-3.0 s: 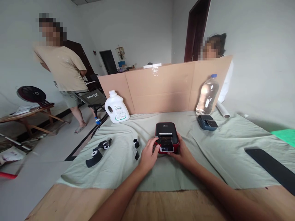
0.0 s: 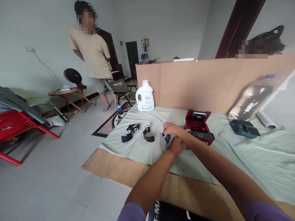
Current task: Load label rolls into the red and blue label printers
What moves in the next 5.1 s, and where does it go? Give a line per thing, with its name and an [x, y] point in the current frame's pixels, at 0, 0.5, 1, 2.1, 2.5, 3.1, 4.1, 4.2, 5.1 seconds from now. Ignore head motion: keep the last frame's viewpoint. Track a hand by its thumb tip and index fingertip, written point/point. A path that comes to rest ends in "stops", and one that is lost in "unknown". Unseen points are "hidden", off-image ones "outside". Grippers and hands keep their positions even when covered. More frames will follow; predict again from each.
red and black label printer: [198, 129] [198, 129] [198, 129] [200, 133] [201, 135] [199, 134] stops
black label roll: [166, 137] [182, 132] [187, 133] [204, 132] hidden hidden hidden hidden hidden
left hand: [187, 139]/[192, 132] [185, 135]/[181, 131] [184, 131]/[178, 126] [205, 134]/[204, 132] [203, 131]/[204, 131] [198, 127]/[198, 128] [198, 128]/[198, 127] [195, 127]/[196, 123] [190, 127]/[186, 120]
right hand: [164, 133]/[163, 131] [183, 126]/[181, 127] [185, 129]/[181, 126] [213, 114]/[210, 111] unknown

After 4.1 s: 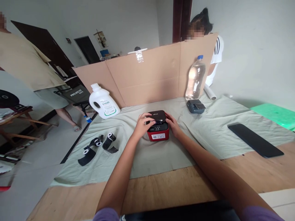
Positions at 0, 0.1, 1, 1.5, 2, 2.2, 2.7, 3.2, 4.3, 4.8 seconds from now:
red and black label printer: [158, 126] [158, 126] [158, 125] [158, 125] [158, 126] [158, 126] [157, 125] [157, 126] [157, 126] [130, 117]
left hand: [154, 121]/[154, 120] [152, 120]/[153, 116] [148, 122]/[146, 115] [148, 123]/[147, 116] [148, 123]/[147, 116] [148, 123]/[147, 116] [148, 123]/[148, 116] [149, 124]/[148, 115] [149, 124]/[148, 117] [122, 118]/[124, 114]
right hand: [165, 119]/[163, 113] [165, 119]/[163, 112] [165, 119]/[163, 113] [166, 119]/[163, 113] [165, 120]/[163, 113] [165, 120]/[163, 113] [165, 118]/[162, 113] [165, 120]/[162, 113] [165, 119]/[162, 114] [135, 126]/[135, 111]

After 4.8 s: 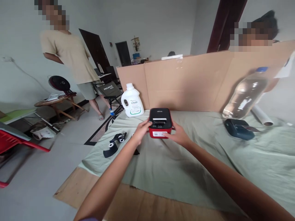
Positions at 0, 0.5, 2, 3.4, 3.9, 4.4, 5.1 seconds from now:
red and black label printer: [160, 123] [136, 118] stops
blue label printer: [239, 130] [239, 130] hidden [186, 145] [187, 145] [188, 142] [186, 141]
black label roll: hidden hidden hidden hidden hidden [188, 143] [179, 132]
left hand: [151, 123]/[152, 118] [130, 117]/[132, 117] [198, 202]/[202, 183] [179, 142]/[178, 140] [179, 141]/[179, 137] unknown
right hand: [163, 135]/[165, 119] [137, 123]/[139, 115] unknown

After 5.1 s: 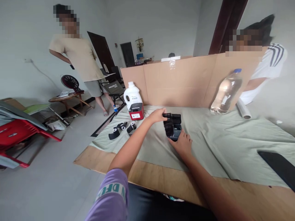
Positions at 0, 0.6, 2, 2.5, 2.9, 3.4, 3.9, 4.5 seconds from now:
black label roll: [132, 128] [132, 128] [176, 126] [175, 128] [174, 129] [175, 130] hidden hidden
black label roll: [168, 120] [132, 129] [143, 130] stops
left hand: [166, 120]/[166, 115] [141, 122]/[138, 119] [173, 131]/[169, 125] [175, 133]/[171, 128] [176, 135]/[173, 131] [178, 138]/[179, 139] [178, 139]/[179, 139] [170, 141]/[171, 127]
right hand: [170, 138]/[182, 130] [170, 138]/[183, 129] [179, 120]/[175, 118] [177, 122]/[173, 121] [178, 124]/[178, 121] [179, 125]/[177, 122] [177, 129]/[178, 124] [183, 128]/[179, 127]

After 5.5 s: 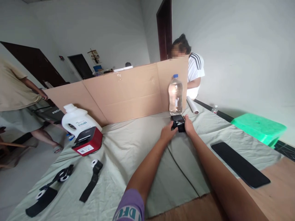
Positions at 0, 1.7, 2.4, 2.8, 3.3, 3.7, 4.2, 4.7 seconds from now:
red and black label printer: [88, 141] [131, 147] [133, 148] [133, 148] [132, 148] stops
left hand: [178, 129]/[174, 121] [122, 156]/[122, 148] [123, 156]/[123, 149] [120, 154]/[123, 150] [119, 151]/[123, 154] [119, 152]/[124, 149] stops

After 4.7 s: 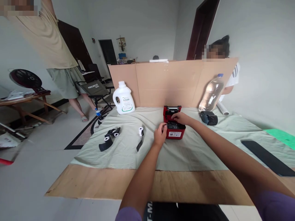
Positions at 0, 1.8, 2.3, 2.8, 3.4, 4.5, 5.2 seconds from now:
black label roll: [171, 118] [130, 132] stops
black label roll: [141, 133] [151, 122] [173, 119] [169, 117] [175, 121] hidden hidden
left hand: [166, 126]/[167, 124] [165, 127]/[165, 125] [174, 114]/[170, 112] [169, 113]/[171, 117] [178, 132]/[178, 123] [173, 120]/[176, 120] [167, 123]/[165, 115]
right hand: [176, 121]/[173, 121] [150, 120]/[149, 120] [172, 118]/[170, 117] [176, 118]/[171, 112] [176, 121]/[171, 118] [183, 121]/[182, 115] [182, 121]/[180, 115]

